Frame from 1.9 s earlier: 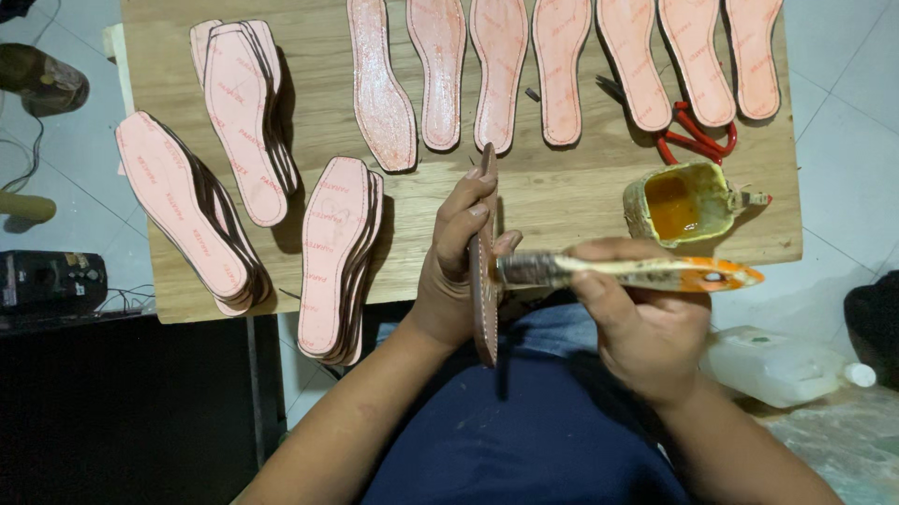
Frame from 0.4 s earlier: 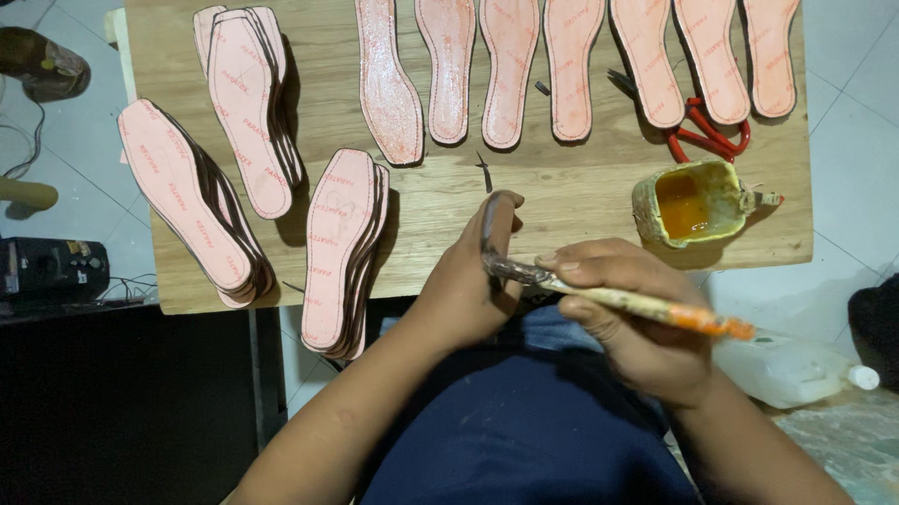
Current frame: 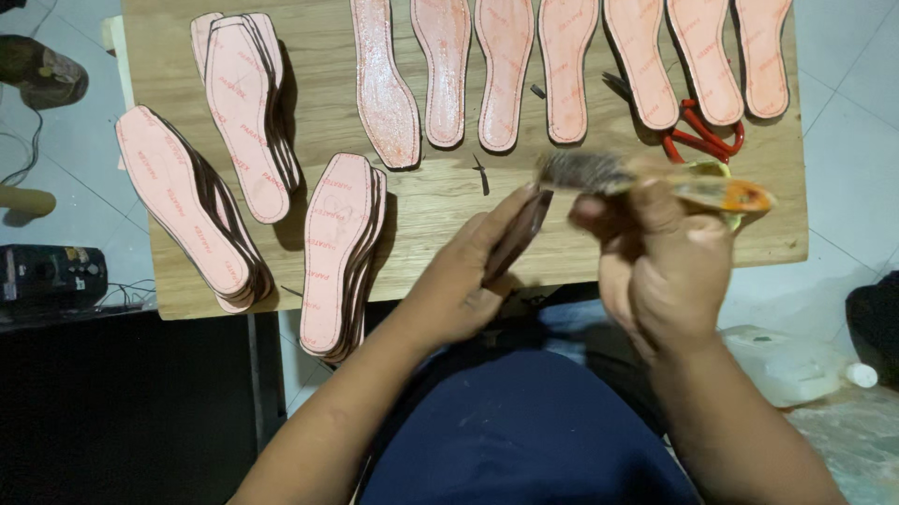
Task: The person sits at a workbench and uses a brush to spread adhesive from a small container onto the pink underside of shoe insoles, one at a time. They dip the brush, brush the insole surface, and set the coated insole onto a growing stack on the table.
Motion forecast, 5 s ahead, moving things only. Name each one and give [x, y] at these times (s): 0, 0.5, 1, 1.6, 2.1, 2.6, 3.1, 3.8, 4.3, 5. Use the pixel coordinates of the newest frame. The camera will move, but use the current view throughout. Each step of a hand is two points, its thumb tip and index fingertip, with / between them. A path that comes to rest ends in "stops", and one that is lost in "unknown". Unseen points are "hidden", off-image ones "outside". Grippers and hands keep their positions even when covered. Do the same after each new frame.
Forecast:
glue brush with orange-tipped handle: [655, 184] [580, 239] [630, 205] [741, 196] [706, 226] [677, 215] [590, 315] [619, 252] [595, 292] [589, 258]
single pink insole: [517, 236] [467, 282] [466, 302] [452, 290] [510, 295] [514, 296] [502, 290] [503, 288] [493, 273] [492, 231]
left hand: [510, 280]/[523, 187] [483, 278]/[506, 225] [471, 281]/[520, 276] [432, 290]/[468, 227] [493, 320]/[520, 210] [502, 335]/[522, 223] [489, 308]/[509, 204] [496, 281]/[508, 203] [434, 220]/[508, 191] [445, 210]/[481, 160]
right hand: [650, 188]/[635, 178] [541, 235]/[554, 203] [593, 206]/[610, 185] [709, 204]/[757, 176] [687, 236]/[678, 211] [636, 221]/[645, 197] [570, 302]/[577, 277] [585, 262]/[588, 236] [556, 311]/[555, 286] [557, 270]/[557, 248]

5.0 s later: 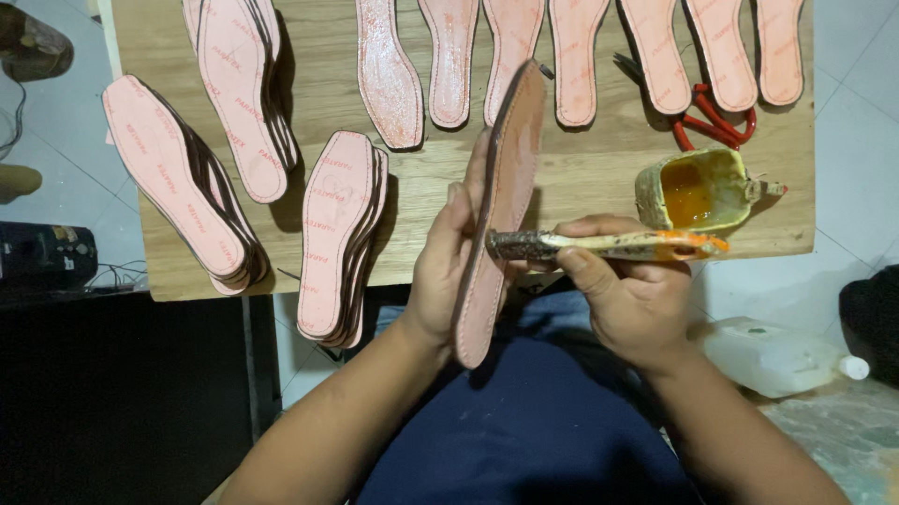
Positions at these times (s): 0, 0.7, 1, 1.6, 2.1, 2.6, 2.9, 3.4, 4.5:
glue brush with orange-tipped handle: [607, 245] [599, 302] [589, 322] [579, 339] [576, 299] [600, 310] [712, 252] [723, 208] [761, 226]
single pink insole: [503, 213] [479, 179] [470, 177] [470, 154] [485, 160] [508, 164] [510, 182] [522, 210] [514, 233]
left hand: [454, 189]/[493, 137] [462, 173]/[462, 120] [451, 163]/[448, 114] [438, 162]/[454, 97] [450, 174]/[488, 104] [471, 201]/[479, 116] [473, 216]/[498, 141] [488, 240]/[524, 156] [486, 260]/[519, 180]
right hand: [571, 258]/[572, 233] [557, 310]/[556, 277] [557, 336]/[547, 308] [552, 345]/[545, 320] [550, 312]/[546, 282] [557, 304]/[562, 282] [636, 250]/[653, 228] [659, 196]/[678, 178] [742, 223]/[740, 208]

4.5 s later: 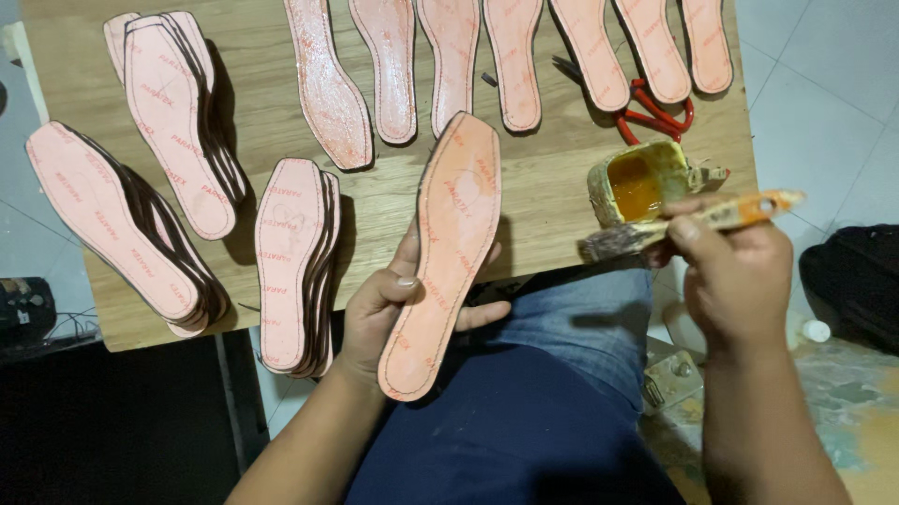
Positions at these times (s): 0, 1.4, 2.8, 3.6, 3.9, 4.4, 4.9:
glue brush with orange-tipped handle: [692, 223] [698, 197] [528, 296] [555, 262] [500, 326] [508, 356] [591, 208]
single pink insole: [445, 257] [441, 268] [444, 272] [434, 272] [432, 249] [440, 232] [428, 262]
left hand: [414, 291]/[448, 199] [405, 293]/[447, 213] [414, 303]/[453, 222] [395, 302]/[436, 222] [407, 270]/[433, 195] [415, 258]/[438, 182] [383, 240]/[453, 235]
right hand: [675, 221]/[671, 206] [674, 201]/[681, 187] [511, 289]/[511, 270] [539, 276]/[539, 253] [486, 358]/[475, 339] [494, 360]/[484, 341] [576, 212]/[579, 195]

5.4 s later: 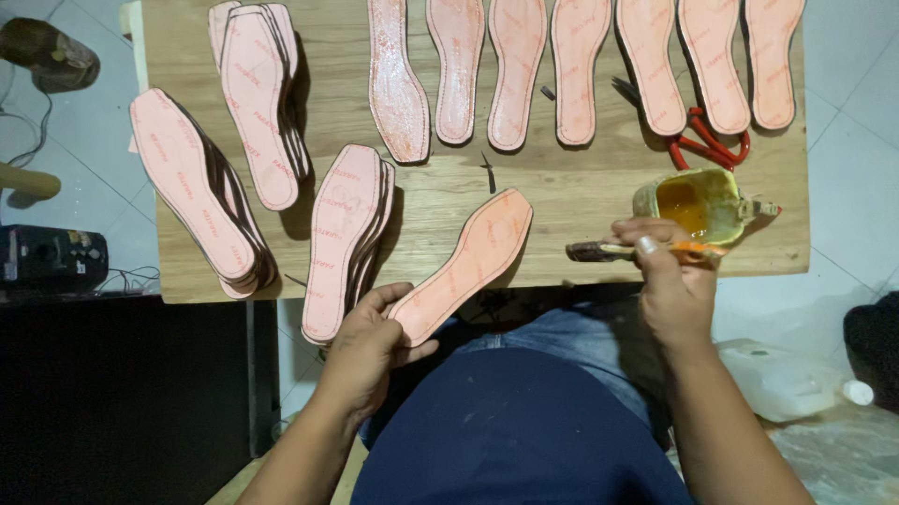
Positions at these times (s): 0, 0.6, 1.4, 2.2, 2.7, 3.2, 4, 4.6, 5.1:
glue brush with orange-tipped handle: [643, 252] [615, 269] [622, 277] [623, 278] [632, 275] [624, 264] [618, 256] [622, 259] [630, 263]
single pink insole: [465, 267] [315, 63] [348, 59] [348, 48] [375, 62] stops
bunch of pink insoles: [190, 184] [190, 184] [190, 184] [190, 184] [190, 184] [190, 184] [190, 184] [212, 191] [208, 190]
left hand: [404, 332]/[411, 287] [300, 137]/[270, 93] [324, 121]/[309, 84] [341, 101]/[305, 99] [341, 94]/[308, 77] [338, 283]/[303, 265] [309, 265]/[241, 252] [275, 257]/[209, 239] [205, 245]/[208, 232]
right hand: [646, 242]/[629, 243] [616, 259]/[596, 262] [622, 269]/[603, 271] [621, 270]/[603, 272] [632, 265]/[614, 265] [628, 254]/[608, 255] [619, 247]/[604, 250] [621, 250]/[607, 253] [628, 255]/[612, 258]

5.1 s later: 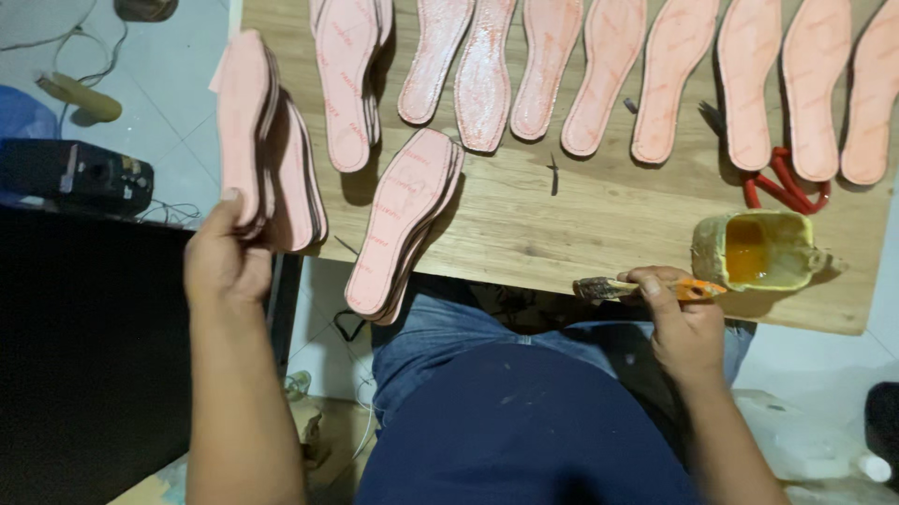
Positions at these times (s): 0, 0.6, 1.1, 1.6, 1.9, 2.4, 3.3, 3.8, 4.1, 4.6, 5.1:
glue brush with orange-tipped handle: [649, 289] [632, 300] [623, 351] [836, 313] [817, 272] [849, 281] [792, 231] [778, 241] [774, 248] [746, 246] [659, 285]
bunch of pink insoles: [247, 133] [393, 263] [565, 315] [484, 244] [533, 259] [536, 238] [615, 264] [604, 258] [596, 256] [592, 261] [584, 257]
left hand: [232, 188]/[237, 177] [473, 282]/[461, 233] [529, 301]/[529, 242] [473, 291]/[495, 262] [488, 314]/[516, 281] [486, 269]/[521, 259] [546, 327]/[572, 271] [538, 317]/[551, 223] [537, 314]/[550, 229] [540, 315]/[553, 235] [541, 295]/[555, 236]
right hand: [650, 281]/[632, 280] [612, 308]/[603, 275] [573, 351]/[586, 265] [870, 281]/[825, 272] [791, 273]/[804, 261] [818, 274]/[839, 261] [784, 232]/[798, 204] [755, 242]/[771, 217] [752, 245]/[773, 219] [720, 243]/[740, 219] [637, 290]/[649, 265]

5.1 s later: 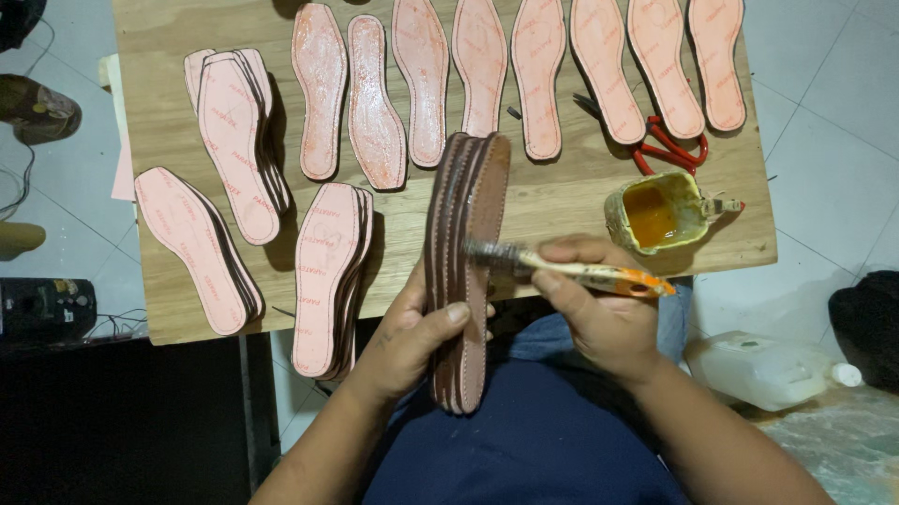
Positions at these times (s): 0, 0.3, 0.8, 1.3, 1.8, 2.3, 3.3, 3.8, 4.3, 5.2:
glue brush with orange-tipped handle: [569, 269] [637, 205] [623, 216] [709, 189] [728, 214] [600, 278] [648, 224] [620, 219] [624, 249] [592, 320]
bunch of pink insoles: [464, 269] [460, 275] [448, 284] [423, 278] [436, 273] [484, 233] [491, 242] [494, 244] [494, 243] [461, 250]
left hand: [461, 311]/[467, 248] [441, 306]/[463, 269] [409, 302]/[460, 277] [379, 296]/[438, 271] [400, 265]/[442, 265] [466, 231]/[482, 194] [474, 272]/[465, 204] [473, 275]/[471, 209] [465, 266]/[483, 215] [430, 253]/[467, 240]
right hand: [551, 280]/[554, 253] [605, 209]/[618, 187] [595, 228]/[602, 211] [680, 195]/[692, 183] [707, 220]/[722, 209] [590, 293]/[589, 264] [630, 222]/[638, 206] [624, 219]/[621, 203] [600, 256]/[605, 240] [570, 336]/[572, 312]

